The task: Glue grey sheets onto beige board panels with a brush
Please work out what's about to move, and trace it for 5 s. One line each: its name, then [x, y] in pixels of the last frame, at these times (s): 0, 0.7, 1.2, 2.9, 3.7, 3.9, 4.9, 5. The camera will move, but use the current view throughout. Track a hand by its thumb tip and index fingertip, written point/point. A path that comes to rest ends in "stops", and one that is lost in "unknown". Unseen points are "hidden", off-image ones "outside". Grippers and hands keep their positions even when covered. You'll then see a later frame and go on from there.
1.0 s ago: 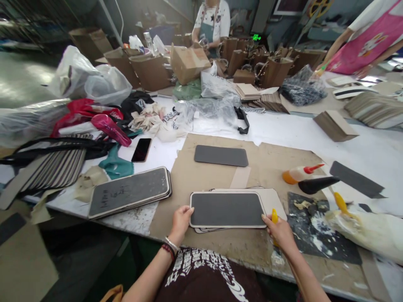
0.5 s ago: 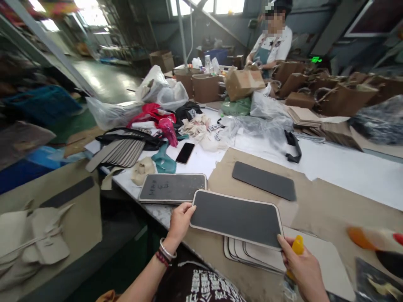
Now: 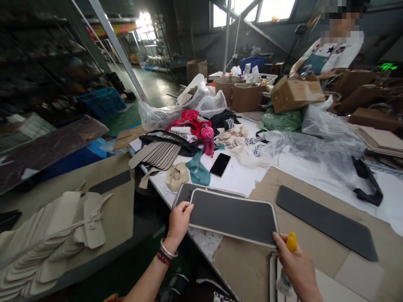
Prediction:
beige panel faced with grey sheet: [232, 217] [209, 196] [207, 197] hidden hidden hidden hidden hidden
yellow-handled glue brush: [289, 253] [257, 222] [252, 222] outside hidden hidden hidden hidden
left hand: [193, 205]/[193, 210] [179, 193]/[178, 195] [178, 193]/[177, 195] unknown
right hand: [274, 232]/[274, 239] [247, 211]/[248, 221] [244, 214]/[245, 223] [271, 246]/[276, 242] outside unknown

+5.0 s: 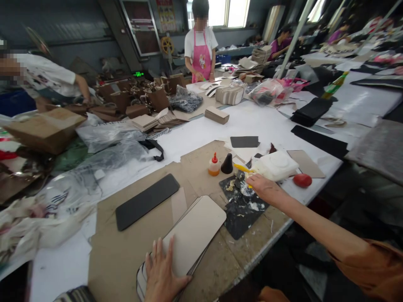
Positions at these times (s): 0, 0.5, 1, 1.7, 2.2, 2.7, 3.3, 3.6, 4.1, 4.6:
yellow-handled glue brush: [250, 183] [276, 183] [251, 194] [210, 212] [164, 282] [193, 254] [197, 265] [212, 253] [191, 232] [139, 284]
left hand: [181, 275]/[171, 238] [170, 282]/[160, 263] [164, 301]/[165, 284] outside/[164, 287] outside/[156, 297] outside/[156, 296] outside/[153, 298] outside/[150, 301] outside/[149, 301] outside/[149, 301]
right hand: [252, 184]/[249, 186] [273, 177]/[274, 179] unknown

